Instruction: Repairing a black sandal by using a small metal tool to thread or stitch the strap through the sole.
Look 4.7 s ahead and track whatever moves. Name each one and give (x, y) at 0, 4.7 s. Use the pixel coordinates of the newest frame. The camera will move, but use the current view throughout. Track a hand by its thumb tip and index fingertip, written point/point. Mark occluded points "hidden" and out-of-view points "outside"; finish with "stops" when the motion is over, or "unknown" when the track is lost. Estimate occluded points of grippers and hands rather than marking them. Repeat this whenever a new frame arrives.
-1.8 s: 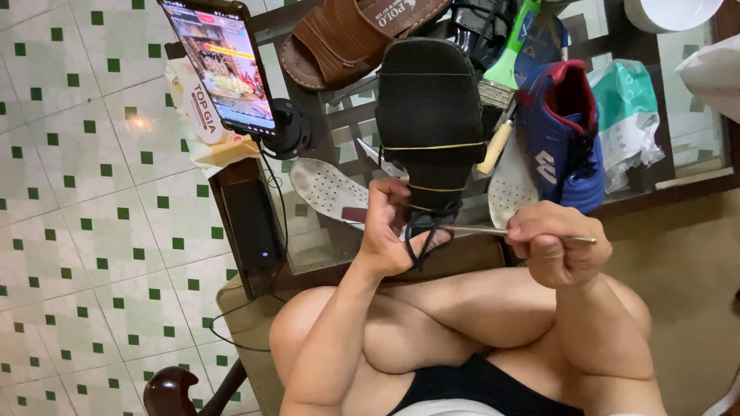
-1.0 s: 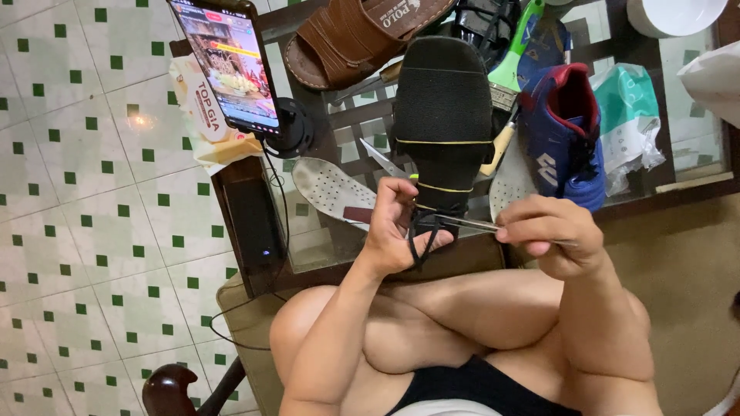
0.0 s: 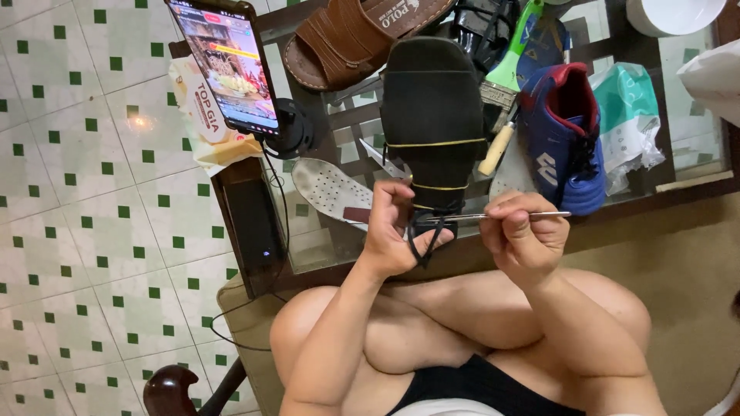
black sandal with yellow rubber bands: (432, 132) (480, 163)
left hand: (451, 236)/(409, 196) (465, 222)/(453, 178)
right hand: (523, 213)/(495, 218) (508, 171)/(506, 169)

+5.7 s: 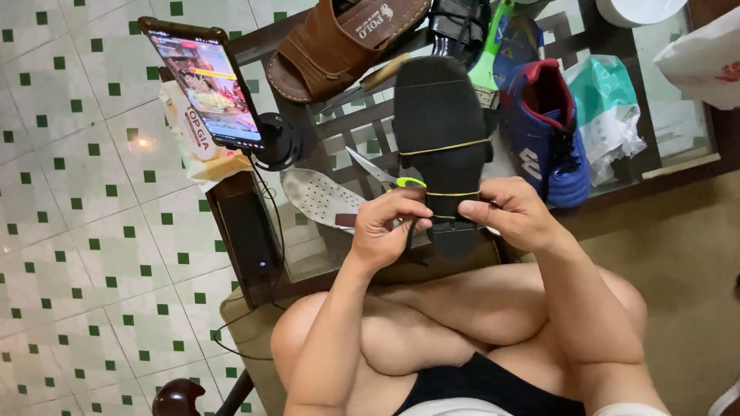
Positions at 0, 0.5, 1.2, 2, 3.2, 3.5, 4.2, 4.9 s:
black sandal with yellow rubber bands: (442, 148) (442, 146) (405, 166) (433, 161) (416, 179) (413, 181) (400, 189) (404, 187)
left hand: (431, 220)/(430, 214) (418, 224)/(436, 246) (408, 215)/(415, 207) (412, 213)/(418, 195) (410, 228)/(420, 230) (412, 247)/(429, 266) (412, 218)/(408, 223) (426, 227)/(417, 237)
right hand: (468, 205)/(478, 222) (466, 202)/(467, 215) (450, 219)/(451, 229) (451, 204)/(452, 211) (450, 217)/(445, 220) (449, 217)/(446, 220) (426, 229)/(439, 240) (433, 228)/(444, 239)

